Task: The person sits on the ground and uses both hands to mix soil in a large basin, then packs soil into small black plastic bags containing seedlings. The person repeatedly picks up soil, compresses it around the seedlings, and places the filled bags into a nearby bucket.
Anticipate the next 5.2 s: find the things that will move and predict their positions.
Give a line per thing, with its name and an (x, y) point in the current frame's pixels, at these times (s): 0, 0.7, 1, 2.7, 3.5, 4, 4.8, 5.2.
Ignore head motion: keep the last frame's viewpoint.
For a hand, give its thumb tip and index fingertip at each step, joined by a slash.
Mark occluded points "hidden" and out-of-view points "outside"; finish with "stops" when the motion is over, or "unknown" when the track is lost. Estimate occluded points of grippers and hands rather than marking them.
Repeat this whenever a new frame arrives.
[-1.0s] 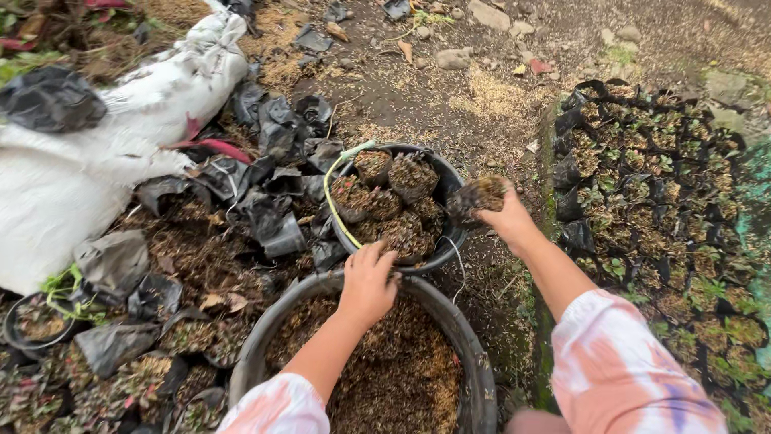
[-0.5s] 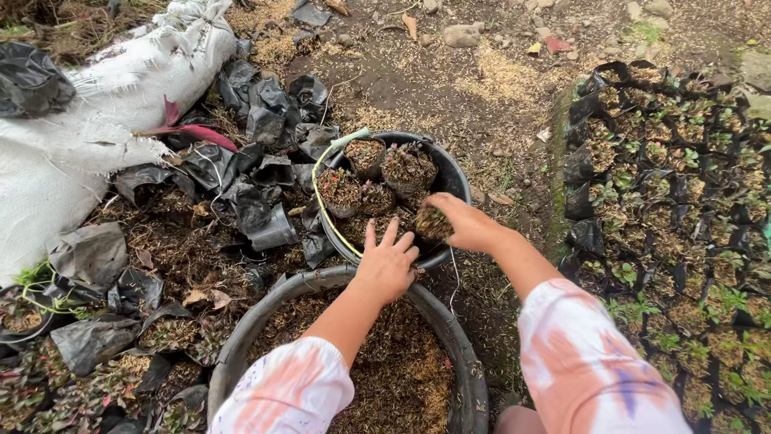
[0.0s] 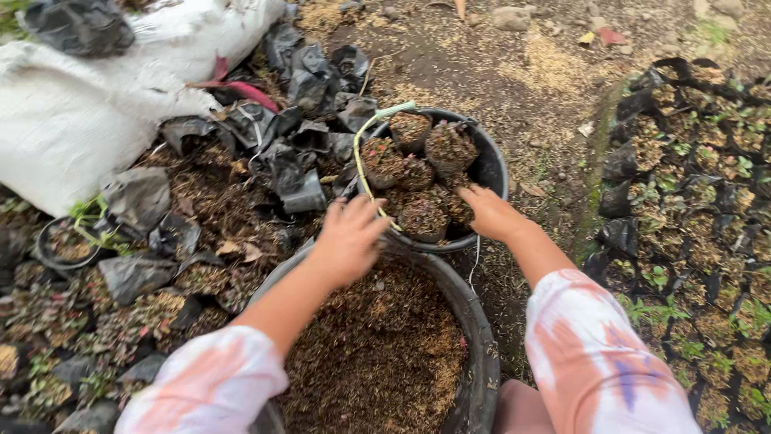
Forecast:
large gray basin of soil: (371, 344) (370, 338) (375, 339) (386, 345) (367, 325) (385, 335) (387, 313) (384, 318)
left hand: (377, 248)/(387, 219) (342, 242)/(330, 231) (317, 263)/(301, 259) (291, 349)/(283, 326) (305, 310)/(285, 294) (308, 333)/(307, 320) (314, 326)/(313, 314) (320, 322)/(317, 310)
right hand: (473, 226)/(457, 186) (507, 224)/(498, 230) (476, 295)/(473, 295) (475, 343)/(498, 329) (415, 266)/(408, 250) (359, 190)/(351, 175) (419, 267)/(410, 263) (357, 261)/(344, 248)

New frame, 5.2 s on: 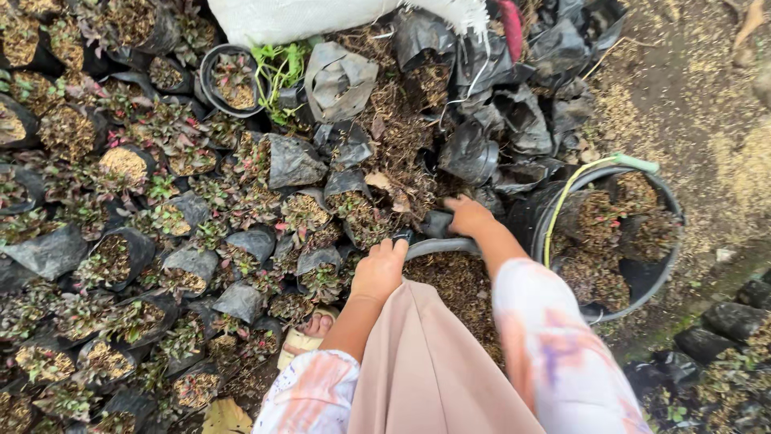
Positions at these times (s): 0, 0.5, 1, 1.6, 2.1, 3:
large gray basin of soil: (452, 295) (443, 295) (456, 302) (460, 307) stops
crumpled empty black plastic bag: (488, 200) (485, 205) (482, 210) (500, 207) (518, 124) hidden
crumpled empty black plastic bag: (437, 223) (470, 148) (475, 133) stops
left hand: (396, 262)/(399, 250) (399, 265)/(403, 252) (401, 265)/(405, 252) (404, 283)/(408, 273) (416, 311)/(418, 304) (417, 302)/(419, 294)
right hand: (450, 223)/(443, 199) (453, 192)/(448, 183) (488, 215)/(483, 196) (508, 195)/(506, 187) (477, 207)/(468, 200) (490, 238)/(481, 228)

